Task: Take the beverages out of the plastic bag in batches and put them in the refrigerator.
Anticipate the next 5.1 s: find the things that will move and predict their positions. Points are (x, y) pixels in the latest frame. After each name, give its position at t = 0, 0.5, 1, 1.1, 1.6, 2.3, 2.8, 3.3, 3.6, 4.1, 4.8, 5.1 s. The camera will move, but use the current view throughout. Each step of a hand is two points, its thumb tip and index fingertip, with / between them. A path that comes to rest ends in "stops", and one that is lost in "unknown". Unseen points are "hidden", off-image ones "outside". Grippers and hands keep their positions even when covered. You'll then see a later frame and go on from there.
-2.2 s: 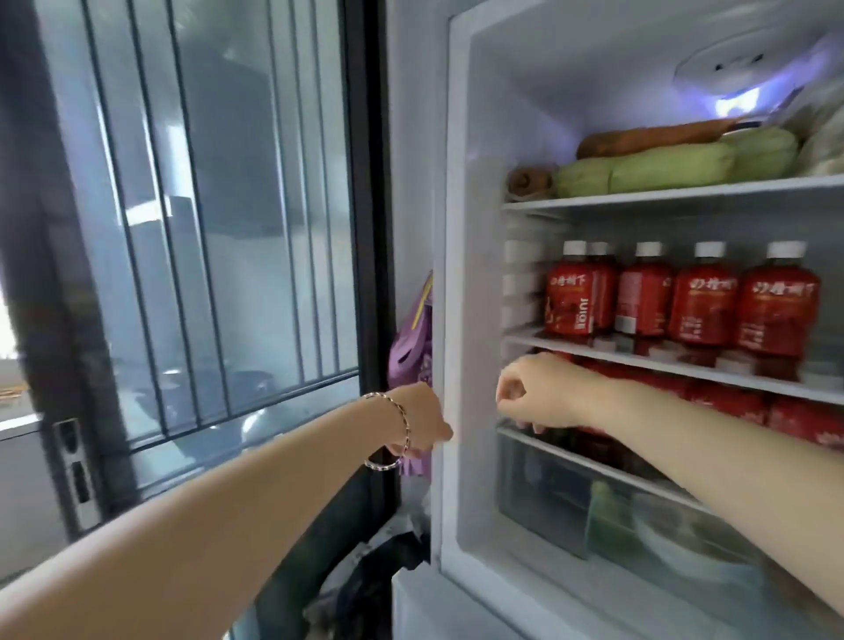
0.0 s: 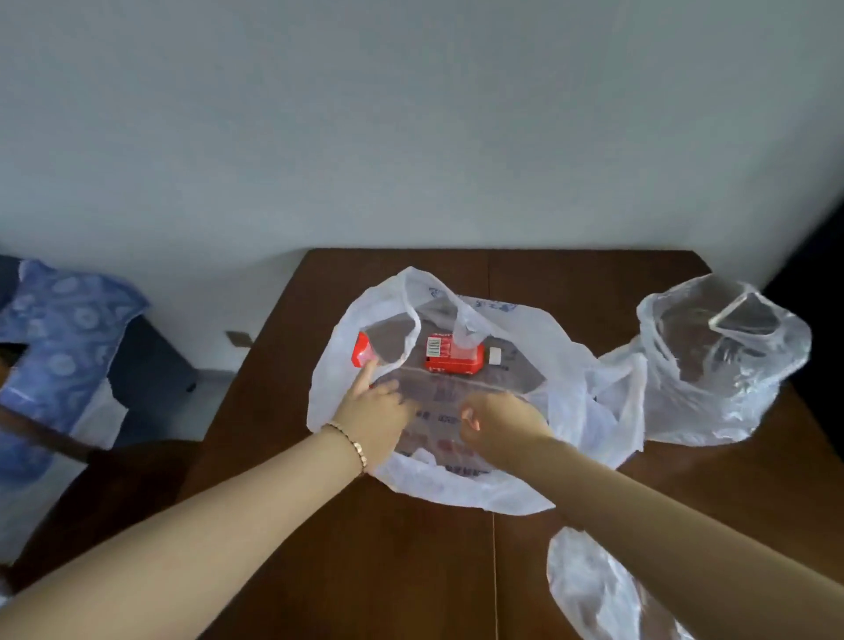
red juice bottle: (361, 350) (361, 350) (342, 365) (341, 364) (349, 336) (417, 390) (403, 388) (388, 387) (372, 383) (394, 356) hidden hidden
red juice bottle: hidden hidden hidden hidden (456, 412) (465, 413) (475, 419) (447, 380) (438, 382) (493, 343) hidden hidden
red juice bottle: (458, 354) (458, 354) (458, 354) (458, 354) (458, 354) (458, 354) (458, 354) (455, 354) (461, 368) (563, 351) hidden hidden
left hand: (405, 421)/(413, 407) (302, 459)/(372, 422) (298, 422)/(311, 419) (300, 418)/(313, 417) (358, 317)/(372, 291) (429, 407)/(427, 397) (490, 419)/(495, 379) (463, 376)/(443, 359) (446, 370)/(417, 364) (493, 328)/(464, 312) unknown
right hand: (462, 418)/(460, 418) (364, 438)/(391, 437) (358, 403)/(368, 417) (360, 392)/(366, 398) (457, 396)/(458, 380) (454, 407)/(473, 394) (485, 412)/(487, 387) (487, 367)/(486, 346) (467, 394)/(475, 374) (563, 328)/(594, 329) unknown

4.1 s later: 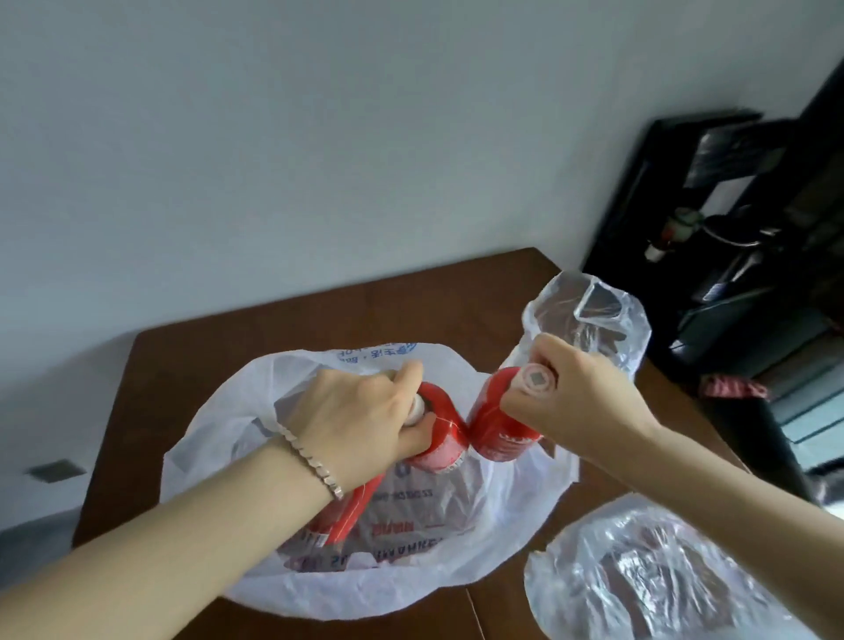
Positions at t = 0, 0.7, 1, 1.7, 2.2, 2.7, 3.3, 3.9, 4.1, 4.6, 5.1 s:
red juice bottle: (340, 508) outside hidden hidden hidden hidden hidden hidden hidden hidden hidden

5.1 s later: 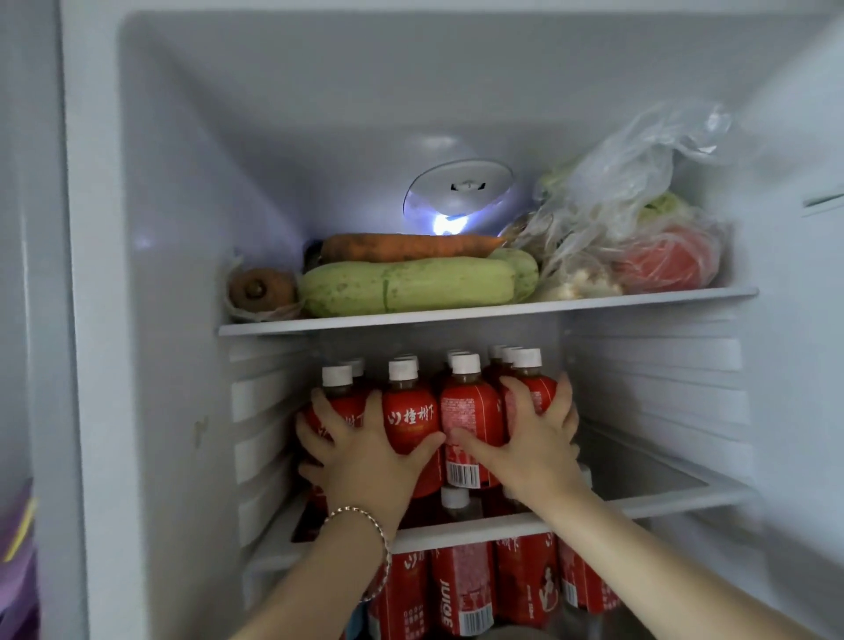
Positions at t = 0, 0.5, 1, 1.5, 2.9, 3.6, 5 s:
red juice bottle: (471, 425) (489, 437) (489, 437) (489, 437) hidden hidden hidden
red juice bottle: (530, 406) (546, 424) (546, 424) (546, 424) hidden hidden hidden
red juice bottle: (410, 425) (428, 453) (428, 453) (428, 453) hidden hidden hidden
refrigerator door: outside outside outside outside hidden (634, 624) hidden
left hand: (443, 432)/(378, 384) (425, 571)/(410, 559) unknown
right hand: (450, 430)/(499, 368) (544, 602)/(541, 582) unknown

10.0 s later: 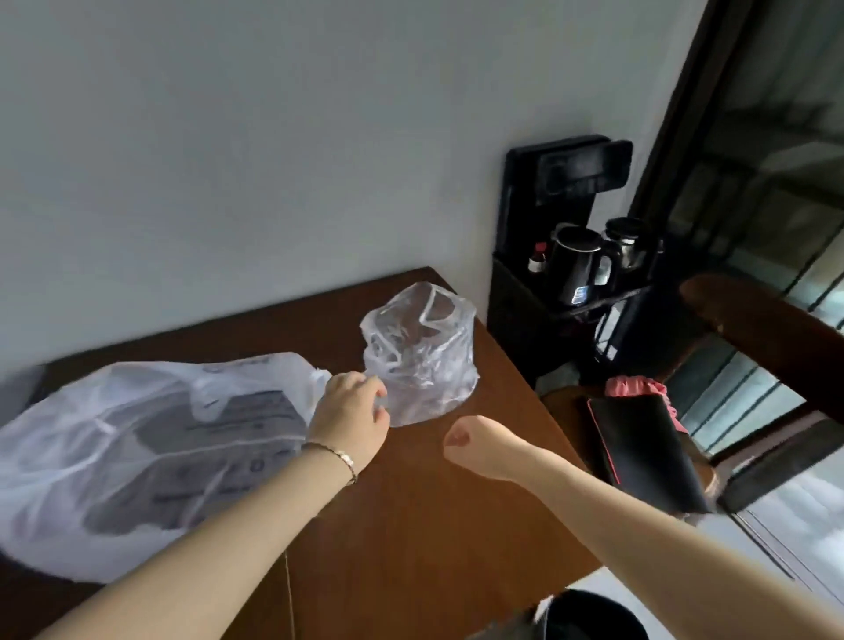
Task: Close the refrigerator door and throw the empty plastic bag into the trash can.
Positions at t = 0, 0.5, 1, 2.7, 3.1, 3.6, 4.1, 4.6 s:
large white printed plastic bag: (152, 455) (166, 468) (193, 508) (227, 528) (438, 567) (563, 611) (618, 631) outside
left hand: (377, 401)/(380, 392) (138, 429)/(80, 369) (157, 504)/(112, 511) (225, 486)/(241, 494) outside/(430, 531) unknown
right hand: (445, 451)/(449, 450) (220, 508)/(274, 435) (301, 493)/(303, 495) (287, 528)/(301, 419) (477, 602)/(479, 565) unknown

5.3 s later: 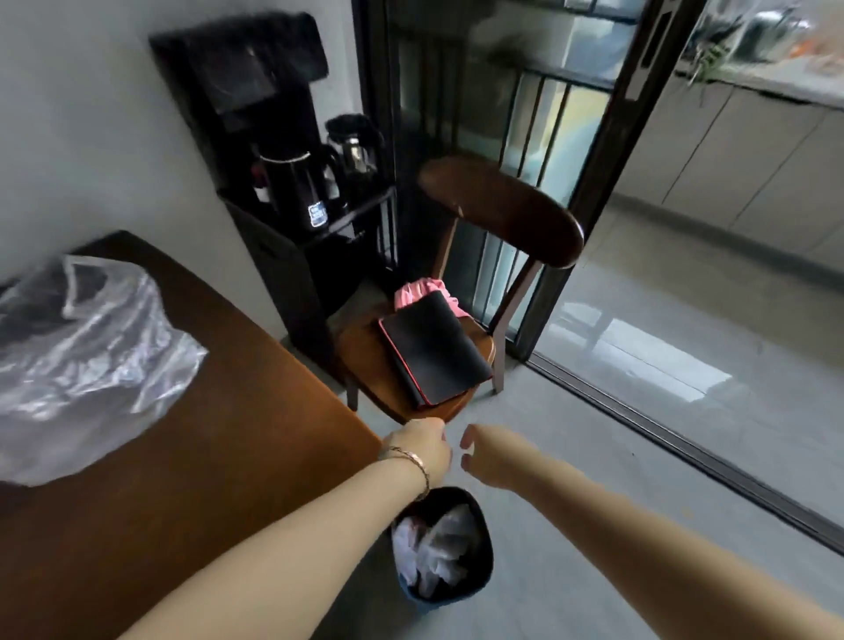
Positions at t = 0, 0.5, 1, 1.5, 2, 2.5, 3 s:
clear plastic bag with upright rim: (90, 369) (90, 369) (115, 393) (259, 518) (417, 480) (470, 567) (469, 546)
left hand: (441, 435)/(440, 438) (5, 450)/outside outside/(6, 385) outside/(132, 412) (385, 492)/(393, 516) (472, 586)/(455, 562) (453, 538)/(449, 526)
right hand: (465, 452)/(465, 443) (179, 427)/(185, 413) outside/(38, 328) (88, 627)/(37, 615) outside/(339, 549) (474, 579)/(479, 560) (490, 554)/(488, 539)

